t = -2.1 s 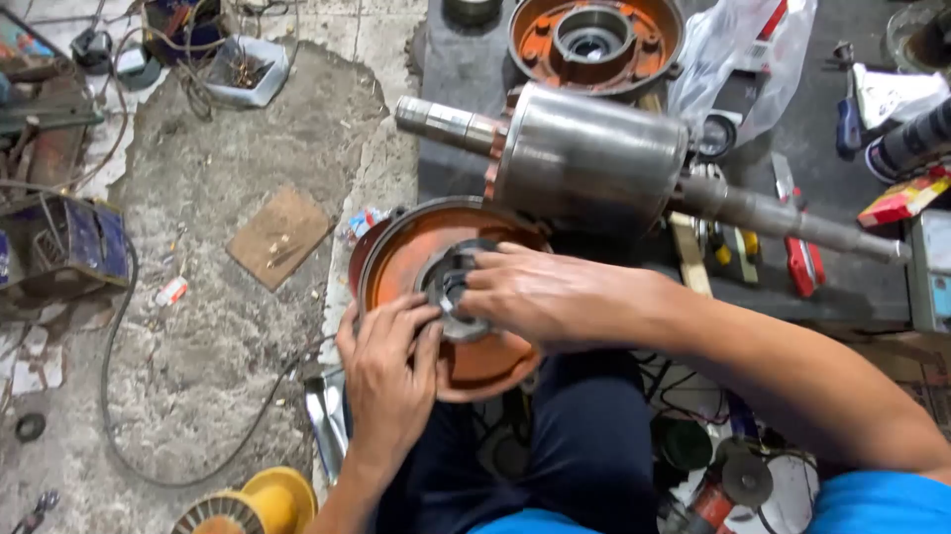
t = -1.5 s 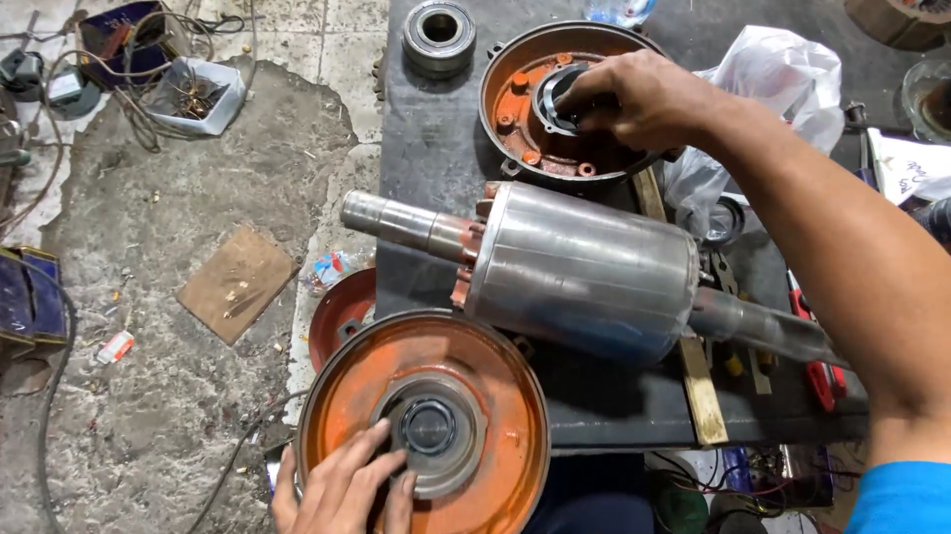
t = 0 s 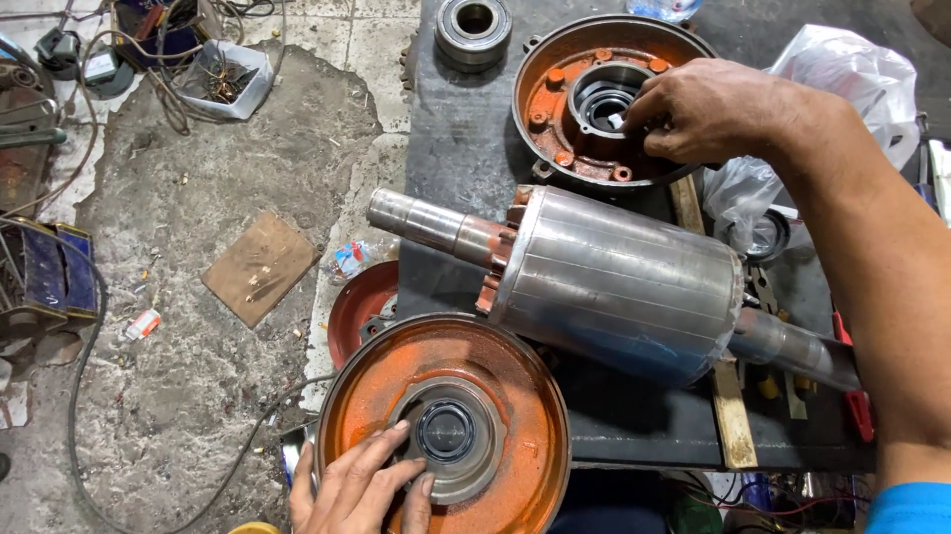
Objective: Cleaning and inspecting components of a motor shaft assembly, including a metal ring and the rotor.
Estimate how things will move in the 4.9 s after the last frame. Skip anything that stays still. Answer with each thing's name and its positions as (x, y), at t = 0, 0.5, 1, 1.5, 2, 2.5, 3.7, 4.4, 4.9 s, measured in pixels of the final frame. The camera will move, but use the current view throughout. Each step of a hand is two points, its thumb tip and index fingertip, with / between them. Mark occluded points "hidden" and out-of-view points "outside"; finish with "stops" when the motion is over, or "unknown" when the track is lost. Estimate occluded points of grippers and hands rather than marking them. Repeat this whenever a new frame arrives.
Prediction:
orange motor end cover with smooth inner face: (444, 430) (445, 429) (444, 428) (443, 429) (445, 429) (445, 443) (455, 449) (448, 448) (446, 452)
left hand: (426, 473)/(424, 461) (428, 472)/(424, 460) (428, 471)/(426, 461) (426, 470)/(424, 461) (428, 471)/(425, 460) (408, 473)/(422, 459) (426, 489)/(435, 466) stops
right hand: (651, 139)/(640, 149) (665, 109)/(632, 91) (668, 126)/(631, 124) (647, 144)/(624, 136) (641, 156)/(630, 137) (635, 153)/(638, 132) (648, 118)/(645, 114) unknown

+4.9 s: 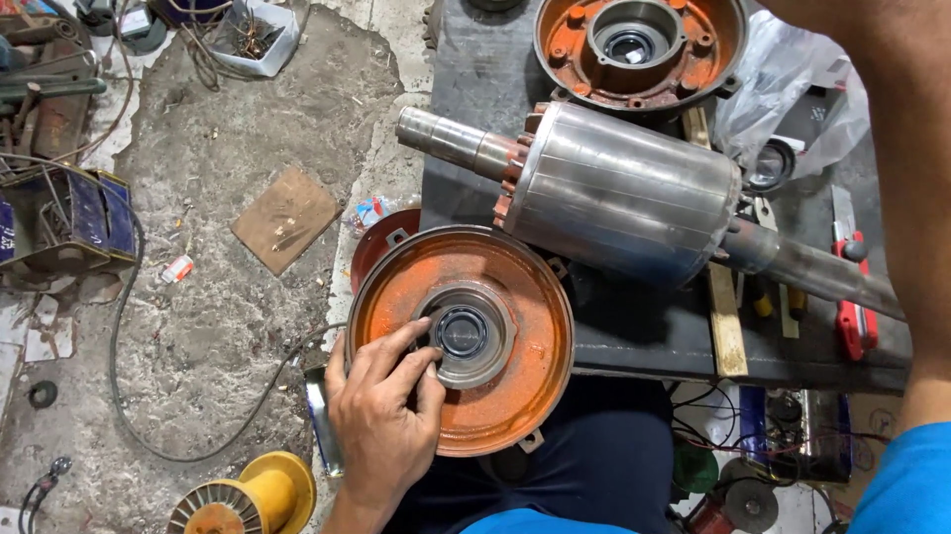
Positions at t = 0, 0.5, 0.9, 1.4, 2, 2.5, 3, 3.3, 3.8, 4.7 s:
thin dark wavy metal ring: hidden hidden (500, 315) (460, 335) stops
left hand: (435, 369)/(444, 355) (430, 371)/(439, 358) (422, 378)/(429, 348) (411, 382)/(413, 335) (414, 382)/(425, 365) (426, 380)/(429, 342) (425, 387)/(427, 329) stops

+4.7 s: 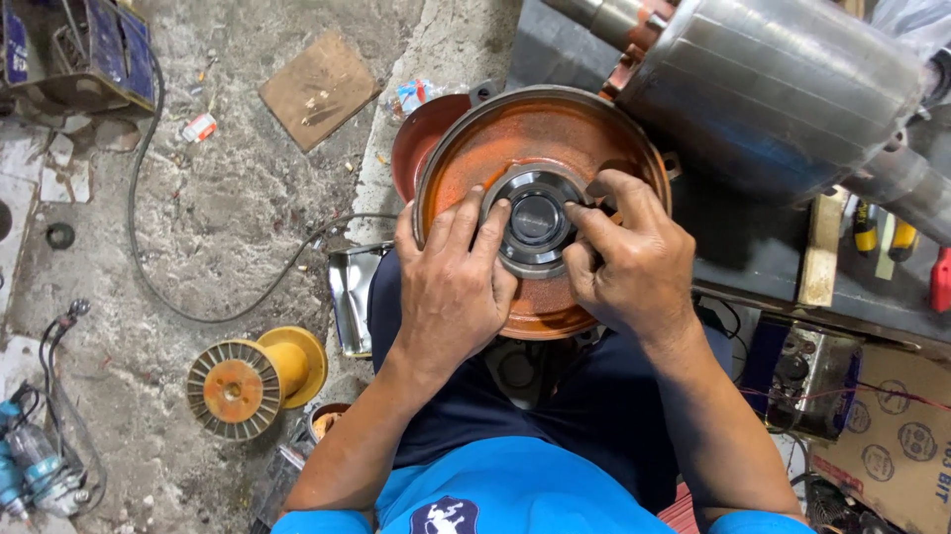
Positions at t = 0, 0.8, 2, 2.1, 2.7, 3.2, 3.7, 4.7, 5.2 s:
left hand: (495, 259)/(506, 202) (495, 254)/(508, 200) (496, 254)/(509, 200) (495, 256)/(509, 200) (494, 257)/(508, 199) (495, 257)/(509, 199) (495, 257)/(509, 199) (446, 249)/(390, 189) (437, 234)/(443, 207)
right hand: (587, 232)/(566, 211) (587, 229)/(577, 220) (586, 230)/(575, 218) (585, 231)/(574, 218) (585, 230)/(570, 215) (585, 231)/(570, 212) (585, 232)/(570, 214) (589, 233)/(569, 217) (743, 172)/(734, 132)

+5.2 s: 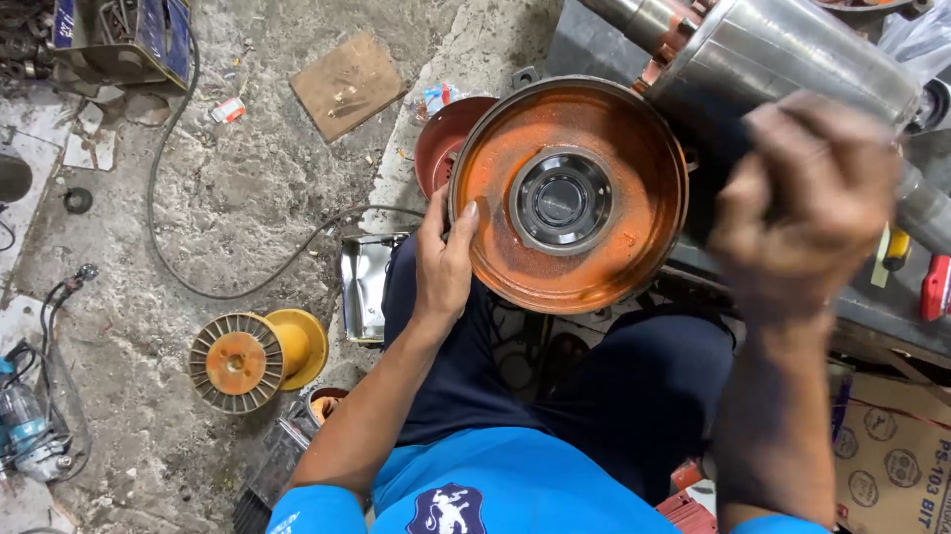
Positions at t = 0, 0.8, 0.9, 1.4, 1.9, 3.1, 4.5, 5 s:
orange motor end cover with smooth inner face: (566, 196) (561, 202) (561, 199) (561, 198) (560, 198) (531, 222) outside outside
thin dark wavy metal ring: (562, 200) (560, 200) (561, 197) (563, 194) (562, 196) (534, 215) hidden outside
left hand: (471, 205)/(476, 185) (495, 241)/(497, 206) (497, 238)/(497, 202) (495, 218)/(501, 190) (493, 217)/(500, 188) (471, 261)/(474, 227) outside outside
right hand: (762, 156)/(756, 120) (801, 28)/outside (807, 20)/outside (774, 24)/outside (800, 10)/outside (804, 13)/outside (786, 25)/outside (782, 29)/outside

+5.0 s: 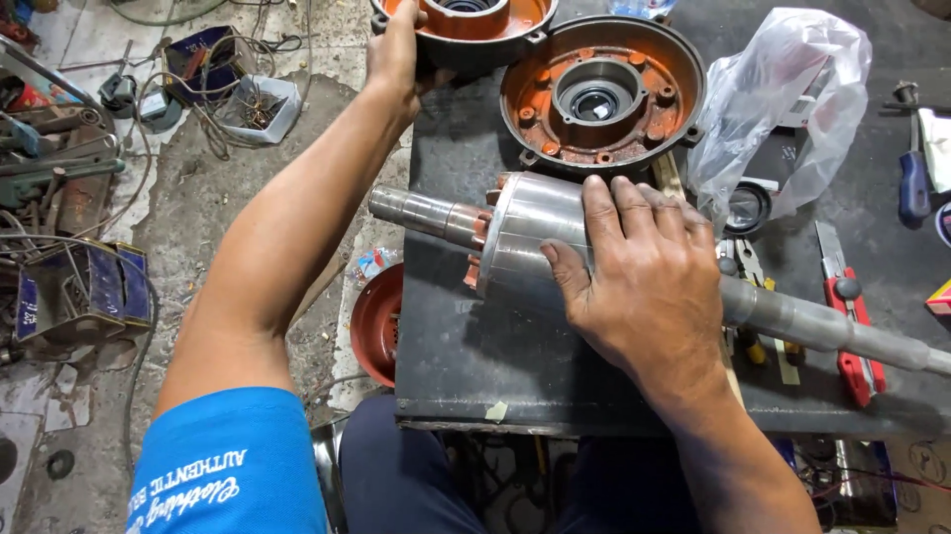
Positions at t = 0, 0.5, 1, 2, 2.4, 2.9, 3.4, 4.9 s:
orange motor end cover with smooth inner face: (464, 10) (461, 27) (456, 72) hidden hidden hidden hidden hidden
steel motor rotor with shaft: (587, 249) (588, 251) (589, 259) (569, 289) (569, 286) (571, 290) (569, 286) (587, 319)
left hand: (424, 12)/(432, 21) (410, 26)/(391, 26) (328, 40)/(322, 15) (536, 280)/(537, 227) (521, 276)/(529, 224) (515, 276)/(525, 229) (519, 280)/(530, 230) (517, 293)/(527, 242)
right hand: (544, 242)/(593, 177) (545, 238)/(593, 177) (545, 242)/(601, 179) (726, 364)/(762, 324) (751, 349)/(750, 326) (820, 358)/(816, 352) (802, 333)/(816, 344) (661, 413)/(695, 368)

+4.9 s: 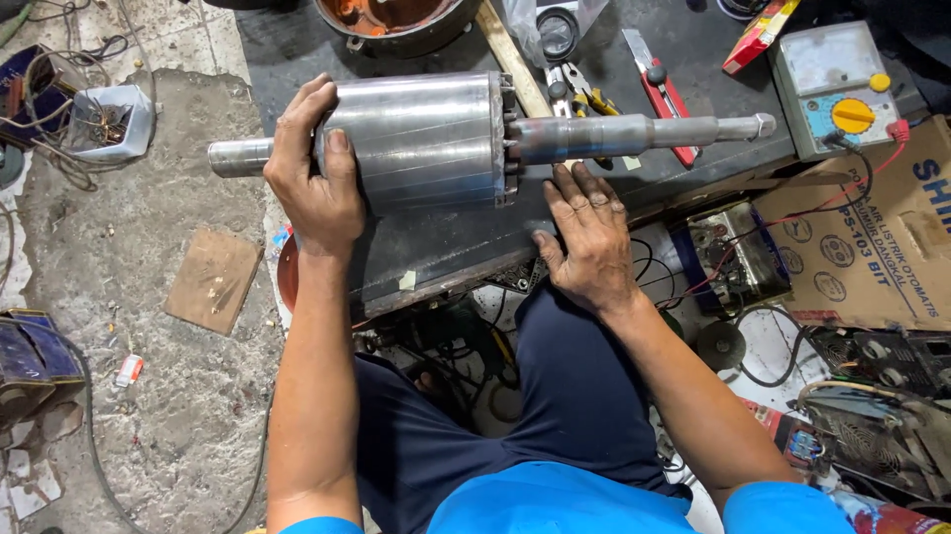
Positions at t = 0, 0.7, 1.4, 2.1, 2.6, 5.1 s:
right hand: (533, 230)/(546, 181) (587, 175)/(612, 132) (579, 165)/(590, 115) (591, 175)/(584, 155) (569, 199)/(594, 159) outside

